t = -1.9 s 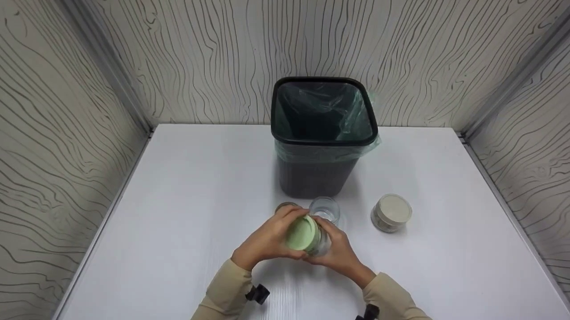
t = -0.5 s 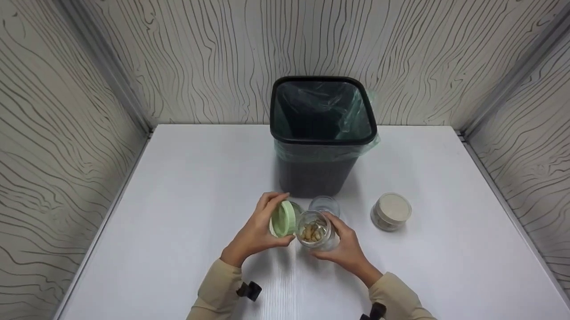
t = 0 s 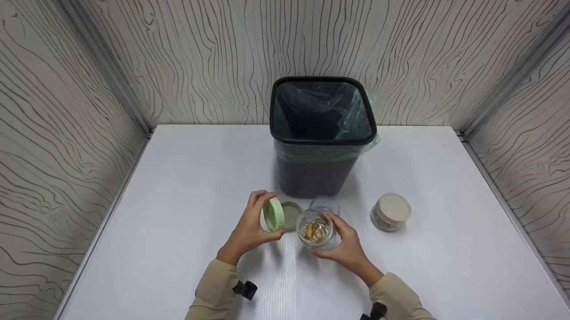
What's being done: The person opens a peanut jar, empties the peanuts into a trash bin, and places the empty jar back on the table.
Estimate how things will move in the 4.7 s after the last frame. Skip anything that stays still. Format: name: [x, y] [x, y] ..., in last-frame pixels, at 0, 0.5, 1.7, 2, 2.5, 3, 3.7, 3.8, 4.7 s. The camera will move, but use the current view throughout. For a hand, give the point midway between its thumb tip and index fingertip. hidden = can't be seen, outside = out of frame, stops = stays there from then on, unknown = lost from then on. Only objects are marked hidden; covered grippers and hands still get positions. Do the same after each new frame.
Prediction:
light green jar lid: [273, 214] [267, 213] [259, 212] stops
clear peanut jar: [316, 229] [318, 228] [320, 227] [320, 228] [320, 228] [322, 228] [322, 227] [323, 227] [330, 222]
left hand: [288, 220] [281, 219] [269, 217] [267, 218] [263, 220] [264, 220] [264, 221] [264, 220] [272, 203]
right hand: [325, 238] [325, 237] [327, 236] [328, 236] [328, 236] [329, 237] [330, 236] [330, 236] [335, 231]

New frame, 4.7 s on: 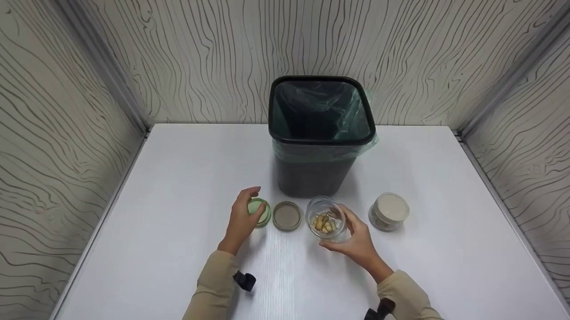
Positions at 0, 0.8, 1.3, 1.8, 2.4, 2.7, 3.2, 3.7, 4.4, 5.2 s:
clear peanut jar: [329, 222] [333, 218] [334, 216] [336, 215] [337, 213] [338, 211] [340, 208] [343, 200] [353, 190] [357, 180]
left hand: [270, 203] [280, 186] [279, 169] [277, 149] [280, 140] stops
right hand: [334, 231] [339, 227] [341, 226] [342, 224] [344, 221] [345, 221] [347, 217] [351, 209] [361, 196] [367, 186]

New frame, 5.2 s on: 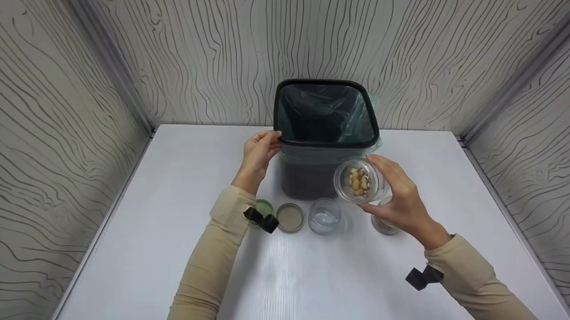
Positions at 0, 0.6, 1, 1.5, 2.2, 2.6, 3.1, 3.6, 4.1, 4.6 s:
clear peanut jar: [361, 182] [367, 171] [369, 161] [382, 148] [386, 129] [386, 123] [379, 119] [378, 116] [373, 115] [369, 114]
right hand: [370, 188] [376, 177] [378, 168] [389, 155] [396, 136] [397, 132] [392, 125] [391, 121] [389, 111] [385, 112]

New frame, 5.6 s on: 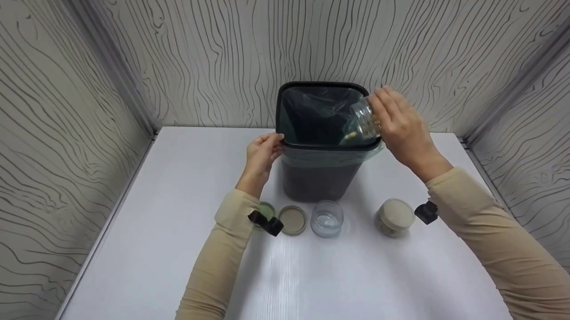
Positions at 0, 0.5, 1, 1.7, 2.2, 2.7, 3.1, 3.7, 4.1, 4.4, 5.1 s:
clear peanut jar: [368, 117] [367, 118] [369, 118] [363, 122] [360, 124] [357, 123] [356, 123] [357, 126] [360, 124] [365, 118] [376, 117]
right hand: [384, 112] [383, 113] [386, 113] [380, 116] [376, 117] [369, 116] [365, 118] [365, 121] [373, 117] [380, 112] [395, 118]

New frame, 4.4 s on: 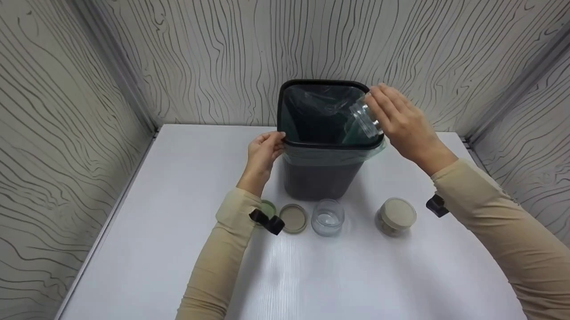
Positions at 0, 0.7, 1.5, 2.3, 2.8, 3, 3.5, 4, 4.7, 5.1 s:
clear peanut jar: [367, 116] [378, 116] [393, 120] [402, 131] [406, 143] [406, 147] [402, 159] [396, 170] [390, 180] [385, 185]
right hand: [382, 111] [397, 117] [404, 126] [407, 139] [412, 152] [412, 156] [406, 168] [401, 181] [396, 191] [392, 195]

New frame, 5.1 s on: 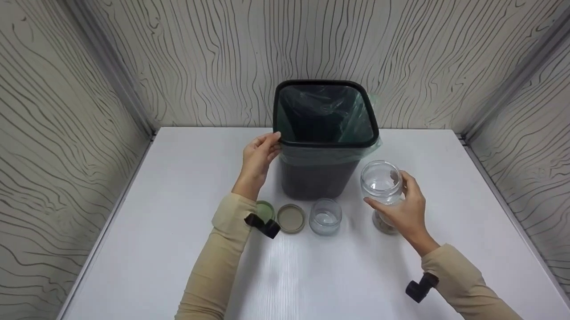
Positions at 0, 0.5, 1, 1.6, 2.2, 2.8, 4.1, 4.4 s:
clear peanut jar: [382, 183] [383, 185] [380, 188] [379, 194] [375, 201] [369, 210] [362, 224] [361, 225]
left hand: [285, 143] [283, 148] [277, 163] [271, 187] [273, 203] [275, 218] [277, 225] [277, 226]
right hand: [388, 193] [389, 196] [386, 199] [385, 206] [381, 213] [375, 220] [369, 232] [368, 235]

